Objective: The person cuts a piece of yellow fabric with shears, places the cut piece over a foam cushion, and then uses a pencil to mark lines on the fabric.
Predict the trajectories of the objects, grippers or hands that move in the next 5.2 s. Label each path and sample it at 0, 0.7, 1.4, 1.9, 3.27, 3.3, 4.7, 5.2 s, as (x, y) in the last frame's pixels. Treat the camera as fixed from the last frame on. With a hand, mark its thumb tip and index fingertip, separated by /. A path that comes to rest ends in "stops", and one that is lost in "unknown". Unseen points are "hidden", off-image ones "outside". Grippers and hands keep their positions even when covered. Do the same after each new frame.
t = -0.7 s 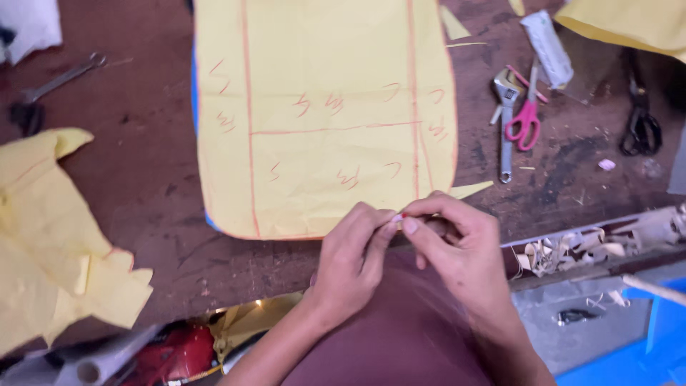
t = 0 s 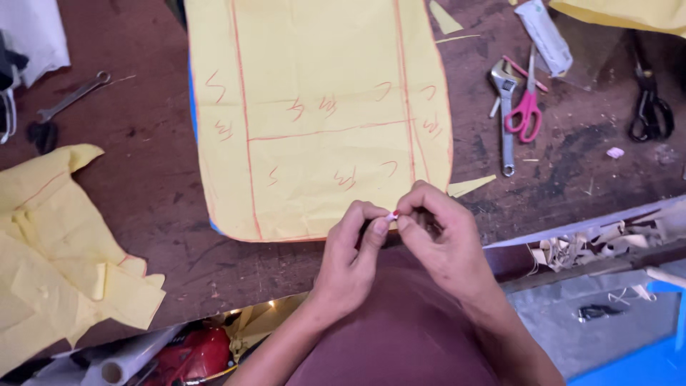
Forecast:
short red marking pencil: (394, 216) (386, 215) (382, 210) stops
left hand: (384, 222)/(384, 220) (377, 223)/(375, 214) (373, 219)/(371, 207) (376, 223)/(376, 217) (375, 218)/(381, 218) (374, 217)/(380, 217) (366, 213)/(376, 225) (366, 213)/(380, 224)
right hand: (401, 221)/(402, 219) (396, 220)/(392, 216) (391, 216)/(388, 214) (393, 214)/(394, 216) (387, 215)/(383, 210) (387, 214)/(383, 211) (387, 200)/(381, 202) (391, 201)/(383, 197)

